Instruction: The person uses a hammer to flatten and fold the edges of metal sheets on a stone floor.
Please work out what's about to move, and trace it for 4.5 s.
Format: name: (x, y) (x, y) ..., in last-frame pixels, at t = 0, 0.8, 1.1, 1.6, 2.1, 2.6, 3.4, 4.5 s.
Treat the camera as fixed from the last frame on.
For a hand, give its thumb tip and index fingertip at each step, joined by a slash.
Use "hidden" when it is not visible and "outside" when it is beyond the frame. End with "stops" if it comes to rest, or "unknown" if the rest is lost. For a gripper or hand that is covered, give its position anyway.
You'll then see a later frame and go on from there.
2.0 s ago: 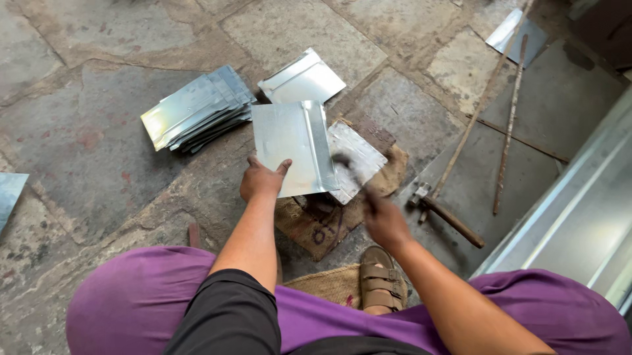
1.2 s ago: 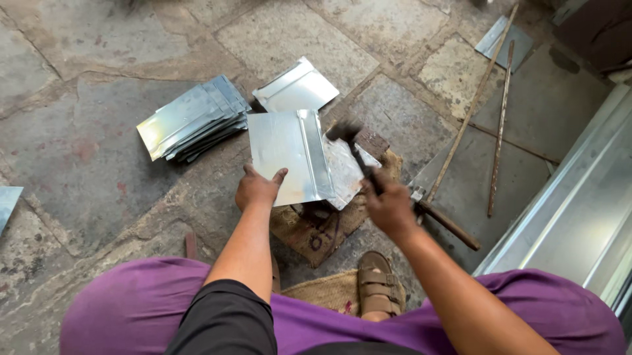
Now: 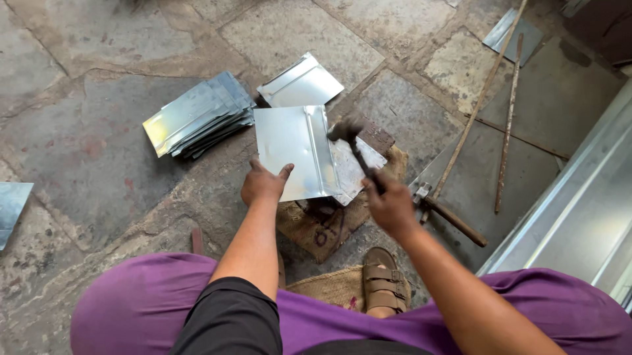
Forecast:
ball-peen hammer with dark handle: (358, 154) (441, 86) (348, 175) (400, 154) (435, 98) (378, 99) (360, 172) (440, 160)
ridged galvanized metal sheet: (295, 153) (296, 155) (295, 156) (296, 156) (296, 157) (296, 158) (299, 159) (303, 165)
left hand: (294, 167)/(254, 163) (294, 170)/(255, 166) (295, 170)/(253, 167) (295, 171)/(256, 169) (294, 173)/(250, 165) (293, 173)/(253, 167) (296, 174)/(258, 170) (296, 181)/(258, 169)
right hand: (367, 185)/(368, 179) (419, 147)/(424, 129) (359, 189)/(360, 177) (383, 176)/(383, 162) (407, 159)/(410, 139) (385, 150)/(390, 131) (367, 193)/(366, 186) (400, 162)/(398, 159)

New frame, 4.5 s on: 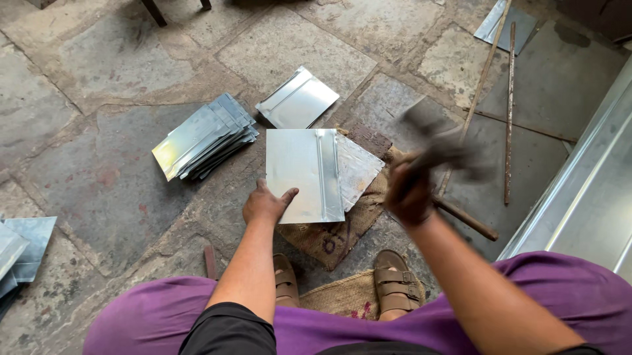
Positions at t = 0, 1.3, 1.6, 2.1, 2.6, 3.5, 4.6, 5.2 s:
ball-peen hammer with dark handle: (433, 158) (365, 169) (373, 109) (361, 156) (351, 181) (369, 142) (360, 172) (407, 138)
ridged galvanized metal sheet: (304, 176) (303, 177) (303, 181) (303, 185) (302, 188) (306, 186) (304, 182) (306, 189)
left hand: (299, 192)/(262, 184) (298, 194)/(260, 181) (297, 198)/(262, 186) (298, 203)/(262, 188) (298, 205)/(262, 188) (299, 190)/(268, 189) (294, 183)/(268, 185) (300, 186)/(267, 184)
right hand: (394, 163)/(391, 160) (369, 189)/(370, 185) (383, 151)/(384, 152) (373, 187)/(377, 188) (364, 203)/(368, 188) (372, 165)/(373, 163) (362, 190)/(367, 187) (379, 152)/(380, 142)

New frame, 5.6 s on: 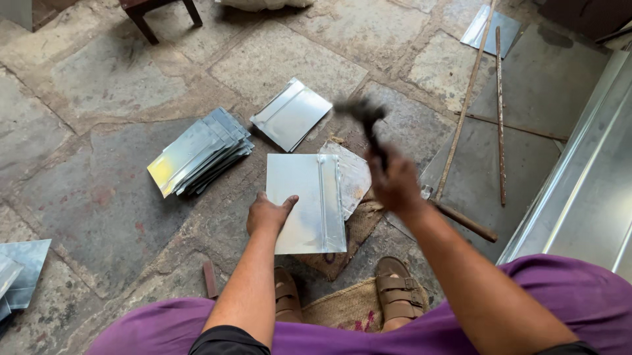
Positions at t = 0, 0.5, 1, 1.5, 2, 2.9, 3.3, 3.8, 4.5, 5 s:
ball-peen hammer with dark handle: (370, 132) (348, 164) (351, 179) (366, 162) (395, 134) (350, 145) (350, 164) (347, 156) (348, 155) (351, 151)
right hand: (374, 155)/(371, 158) (355, 185)/(361, 189) (349, 187)/(359, 189) (348, 175)/(356, 177) (381, 148)/(375, 142) (358, 165)/(361, 166) (354, 181)/(363, 188) (354, 174)/(359, 185) (353, 174)/(361, 181) (357, 172)/(363, 181)

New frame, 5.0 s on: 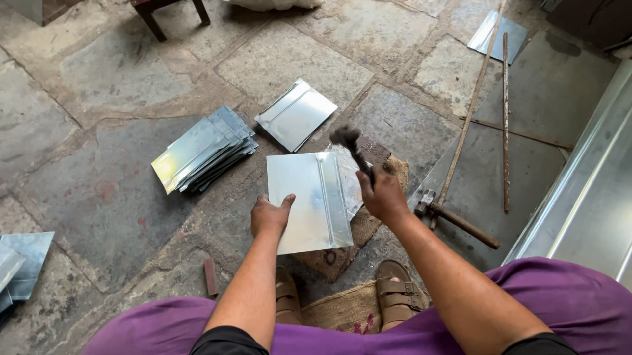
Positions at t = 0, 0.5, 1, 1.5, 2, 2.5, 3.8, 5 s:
ball-peen hammer with dark handle: (355, 154) (363, 154) (370, 165) (382, 170) (462, 176) (430, 151) (435, 166) (447, 149)
ridged galvanized metal sheet: (308, 201) (307, 197) (306, 195) (307, 196) (311, 181) (312, 178) (316, 182) (326, 191)
left hand: (294, 197)/(269, 201) (291, 193)/(270, 199) (288, 190)/(269, 198) (291, 191)/(277, 196) (307, 181)/(271, 190) (306, 179)/(275, 189) (308, 182)/(278, 192) (319, 190)/(281, 188)
right hand: (361, 175)/(366, 184) (364, 178)/(370, 185) (373, 185)/(378, 191) (381, 186)/(391, 197) (437, 202)/(423, 196) (410, 187)/(405, 192) (407, 186)/(404, 183) (430, 175)/(409, 171)

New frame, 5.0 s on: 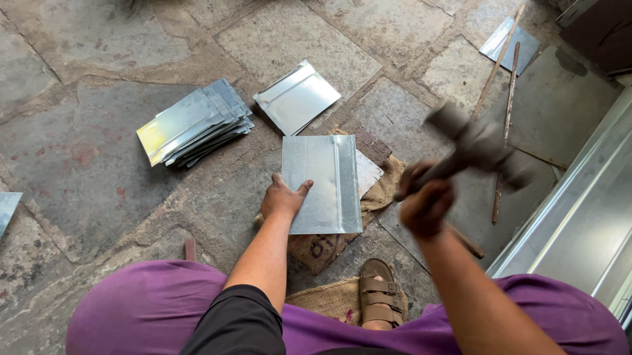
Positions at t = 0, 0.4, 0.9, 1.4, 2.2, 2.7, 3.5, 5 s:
ball-peen hammer with dark handle: (459, 161) (405, 125) (366, 162) (353, 172) (380, 127) (366, 139) (475, 99) (384, 189)
ridged galvanized metal sheet: (321, 184) (322, 186) (322, 189) (320, 192) (321, 194) (321, 194) (334, 158) (313, 170)
left hand: (314, 183)/(274, 176) (313, 187)/(278, 182) (314, 189)/(278, 184) (312, 192)/(278, 187) (312, 194)/(275, 186) (311, 195)/(277, 190) (319, 148)/(314, 155) (311, 173)/(269, 166)
right hand: (438, 186)/(415, 178) (405, 161)/(397, 177) (374, 183)/(376, 187) (362, 186)/(366, 194) (385, 156)/(383, 169) (372, 167)/(373, 169) (463, 124)/(444, 137) (386, 202)/(383, 204)

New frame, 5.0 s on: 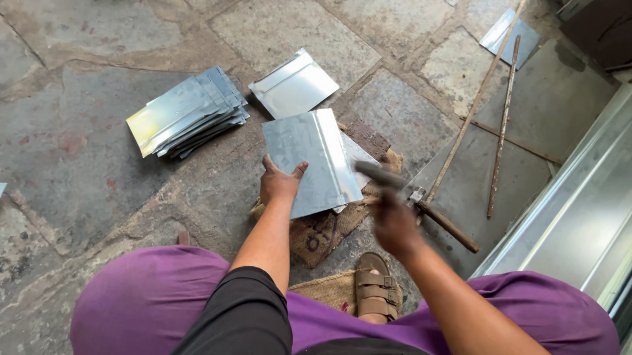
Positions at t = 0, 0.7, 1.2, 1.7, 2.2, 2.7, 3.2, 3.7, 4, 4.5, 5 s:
ball-peen hammer with dark handle: (382, 184) (361, 189) (357, 191) (428, 201) (486, 179) (444, 129) (372, 140) (343, 168) (456, 168) (411, 121) (361, 134)
ridged galvanized metal sheet: (310, 163) (309, 162) (312, 166) (314, 170) (313, 173) (313, 174) (313, 176) (312, 176) (315, 179) stops
left hand: (308, 166)/(264, 158) (308, 163)/(263, 155) (308, 167)/(265, 158) (309, 172)/(265, 161) (310, 175)/(266, 162) (309, 175)/(265, 162) (308, 178)/(266, 167) (309, 177)/(268, 167) (309, 181)/(265, 168) (309, 184)/(266, 170) (309, 187)/(268, 173)
right hand: (384, 198)/(381, 200) (367, 208)/(373, 209) (365, 200)/(365, 194) (386, 192)/(385, 187) (415, 186)/(416, 185) (412, 169)/(410, 171) (376, 175)/(376, 180) (353, 190)/(357, 193) (394, 181)/(391, 184) (391, 166)/(390, 166) (364, 167)/(366, 171)

